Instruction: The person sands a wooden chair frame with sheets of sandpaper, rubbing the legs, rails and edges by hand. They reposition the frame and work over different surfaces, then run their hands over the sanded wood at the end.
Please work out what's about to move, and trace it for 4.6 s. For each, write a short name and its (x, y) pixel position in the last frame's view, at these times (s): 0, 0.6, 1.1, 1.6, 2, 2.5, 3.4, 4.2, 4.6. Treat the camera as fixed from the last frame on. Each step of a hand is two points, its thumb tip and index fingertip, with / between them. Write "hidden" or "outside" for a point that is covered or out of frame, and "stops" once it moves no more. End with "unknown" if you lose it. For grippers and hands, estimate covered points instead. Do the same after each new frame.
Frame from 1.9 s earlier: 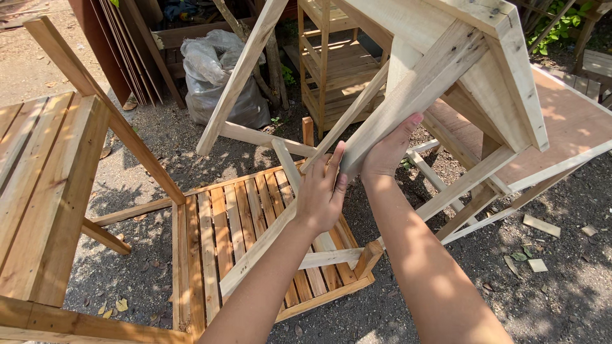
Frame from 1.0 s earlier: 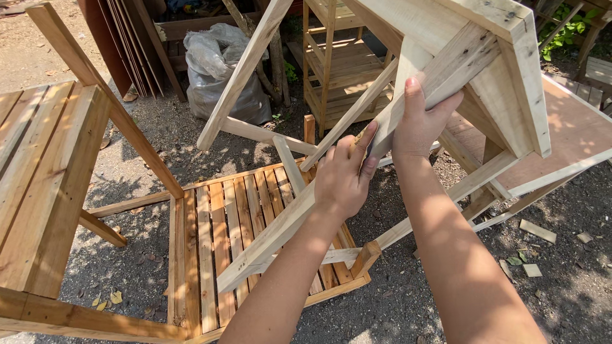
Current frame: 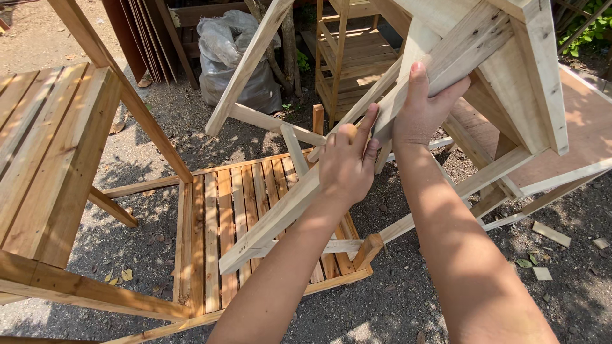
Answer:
pale wooden chair frame: (438, 69) (397, 94) (391, 101) (406, 104) (415, 103) (439, 76) (424, 73) stops
folded sandpaper sheet: (366, 134) (330, 152) (305, 173) (292, 193) (360, 140) (398, 112) (344, 151) (307, 193) (390, 116)
left hand: (374, 143)/(372, 112) (335, 159)/(331, 135) (309, 181)/(301, 156) (295, 195)/(299, 171) (358, 161)/(358, 130) (404, 141)/(409, 99) (338, 182)/(358, 147) (308, 206)/(311, 173) (386, 145)/(393, 97)
right hand: (421, 66)/(449, 59) (429, 68)/(433, 60) (410, 118)/(394, 100) (421, 123)/(404, 104) (432, 121)/(403, 107) (422, 122)/(389, 107) (461, 70)/(429, 59) (455, 86)/(432, 68) (460, 83)/(427, 65)

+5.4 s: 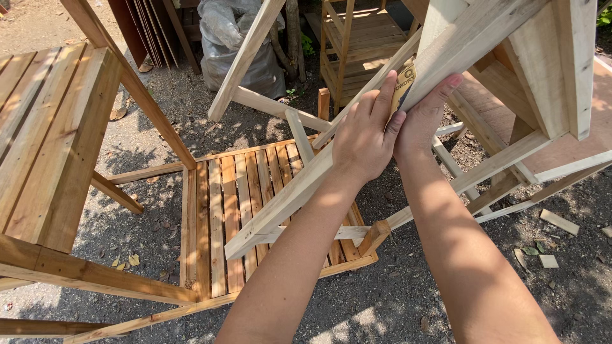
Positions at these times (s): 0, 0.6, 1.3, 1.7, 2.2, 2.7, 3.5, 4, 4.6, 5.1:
pale wooden chair frame: (435, 65) (432, 65) (430, 72) (432, 70) (435, 69) (435, 67) (451, 49) (444, 55) (419, 86) (429, 83)
folded sandpaper sheet: (402, 88) (388, 97) (378, 102) (359, 110) (369, 115) (327, 140) (388, 68) (370, 86) (330, 135) (333, 144)
left hand: (399, 119)/(387, 78) (388, 121)/(376, 87) (373, 139)/(370, 105) (362, 127)/(359, 105) (371, 124)/(372, 95) (331, 139)/(334, 144) (385, 80)/(381, 98) (366, 98)/(364, 115) (330, 137)/(327, 151) (333, 149)/(334, 153)
right hand: (461, 84)/(425, 67) (457, 84)/(421, 68) (454, 87)/(428, 70) (454, 87)/(428, 71) (452, 88)/(429, 74) (451, 84)/(445, 70) (440, 83)/(443, 62) (441, 85)/(439, 64) (412, 109)/(410, 97) (384, 89)/(427, 90)

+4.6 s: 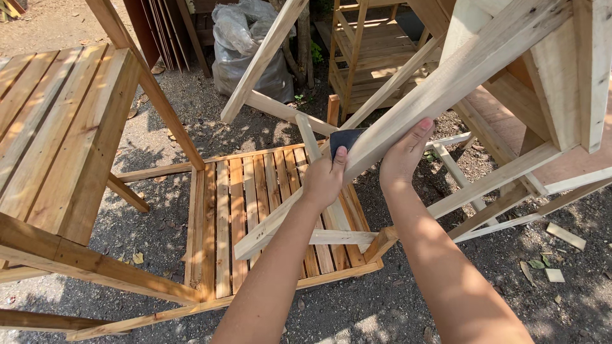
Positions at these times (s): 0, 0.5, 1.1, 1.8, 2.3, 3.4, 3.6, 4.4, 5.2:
pale wooden chair frame: (435, 97) (446, 95) (460, 90) (462, 88) (462, 86) (451, 101) (451, 99) (447, 90) (444, 94)
folded sandpaper sheet: (344, 142) (346, 151) (324, 172) (357, 142) (342, 154) (317, 180) (353, 148) (330, 164) (347, 156)
left hand: (345, 144)/(340, 158) (347, 156)/(347, 160) (331, 170)/(337, 173) (354, 145)/(357, 155) (341, 158)/(342, 167) (320, 179)/(322, 179) (344, 160)/(347, 155) (329, 171)/(329, 165) (338, 169)/(341, 151)
right hand: (429, 120)/(425, 108) (401, 99)/(443, 102) (413, 104)/(436, 110) (412, 107)/(437, 112) (412, 107)/(431, 112) (418, 110)/(436, 114) (419, 108)/(436, 112) (404, 109)/(428, 111) (402, 108)/(430, 109)

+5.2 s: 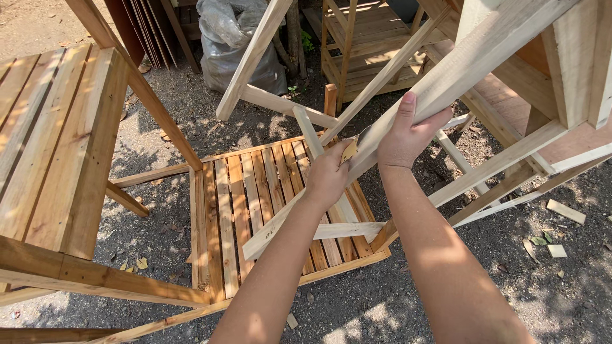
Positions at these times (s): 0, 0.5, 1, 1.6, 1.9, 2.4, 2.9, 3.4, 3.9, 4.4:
pale wooden chair frame: (454, 76) (457, 83) (449, 98) (450, 97) (450, 98) (451, 94) (450, 96) (450, 95) (440, 102) (420, 122)
folded sandpaper sheet: (353, 147) (365, 142) (361, 158) (343, 176) (346, 157) (343, 170) (337, 171) (347, 156) (320, 179) (295, 206)
left hand: (345, 162)/(347, 143) (358, 150)/(358, 140) (347, 172)/(355, 152) (336, 184)/(339, 166) (347, 171)/(344, 164) (337, 180)/(346, 157) (336, 176)/(337, 162) (346, 160)/(349, 160) (317, 187)/(321, 184) (292, 213)/(294, 207)
right hand: (411, 94)/(439, 94) (411, 102)/(439, 105) (391, 127)/(418, 130) (386, 122)/(413, 130) (383, 125)/(414, 133) (383, 125)/(410, 132) (389, 130)/(411, 133) (386, 129)/(410, 133) (387, 128)/(409, 130) (381, 133)/(411, 139)

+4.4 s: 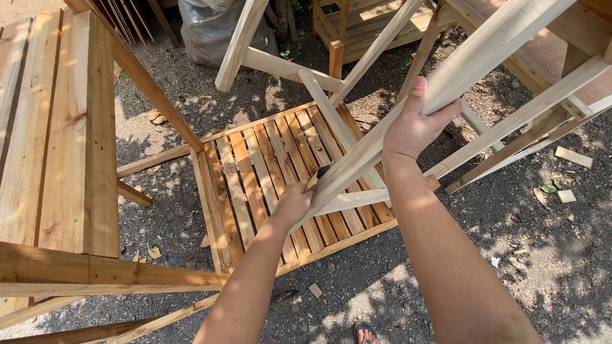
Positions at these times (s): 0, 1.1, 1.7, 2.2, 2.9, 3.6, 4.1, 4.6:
pale wooden chair frame: (469, 63) (412, 125) (410, 130) (410, 128) (408, 126) stops
folded sandpaper sheet: (318, 176) (309, 190) (329, 168) (321, 175) (312, 183) (284, 206) (290, 202) (293, 200)
left hand: (318, 183)/(317, 177) (303, 198)/(305, 201) (320, 179)/(324, 186) (314, 181)/(317, 189) (305, 189)/(308, 204) (285, 206)/(291, 219) (287, 201)/(290, 204) (290, 200)/(293, 215)
right hand: (423, 81)/(453, 86) (355, 148)/(389, 154) (353, 150)/(389, 156) stops

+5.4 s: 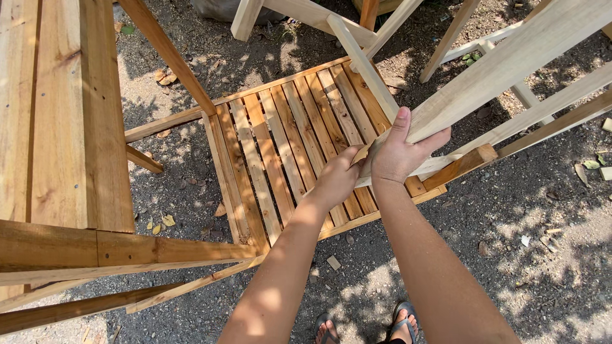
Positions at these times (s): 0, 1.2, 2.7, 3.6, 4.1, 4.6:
pale wooden chair frame: (486, 75) (494, 67) outside outside outside outside
folded sandpaper sheet: (365, 153) (318, 178) (355, 141) (460, 37) outside outside
left hand: (357, 165)/(359, 148) (323, 170)/(323, 172) (369, 132)/(364, 136) (461, 35)/(443, 48) outside outside
right hand: (407, 109)/(448, 117) (402, 111)/(440, 115) outside outside outside outside

